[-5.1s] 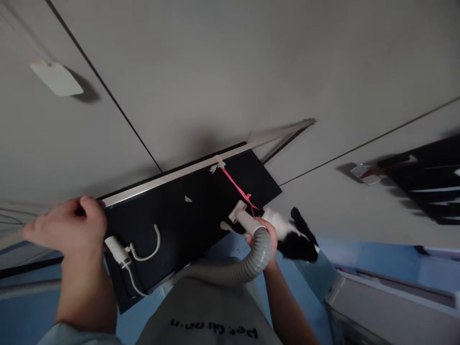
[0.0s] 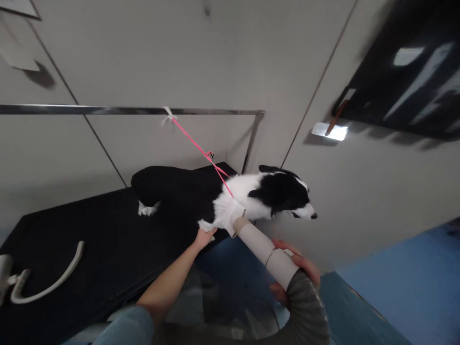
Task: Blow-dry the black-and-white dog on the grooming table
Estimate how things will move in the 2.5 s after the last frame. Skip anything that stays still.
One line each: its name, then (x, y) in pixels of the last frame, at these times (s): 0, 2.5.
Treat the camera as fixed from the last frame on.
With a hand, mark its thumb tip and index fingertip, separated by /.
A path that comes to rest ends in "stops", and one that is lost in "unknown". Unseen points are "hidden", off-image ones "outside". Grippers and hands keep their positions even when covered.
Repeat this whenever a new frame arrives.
grey dryer hose with white nozzle: (264, 249) (249, 247)
black-and-white dog: (219, 195) (204, 197)
left hand: (217, 226)/(214, 220) (201, 220)/(208, 225)
right hand: (270, 278)/(290, 252) (267, 258)/(269, 250)

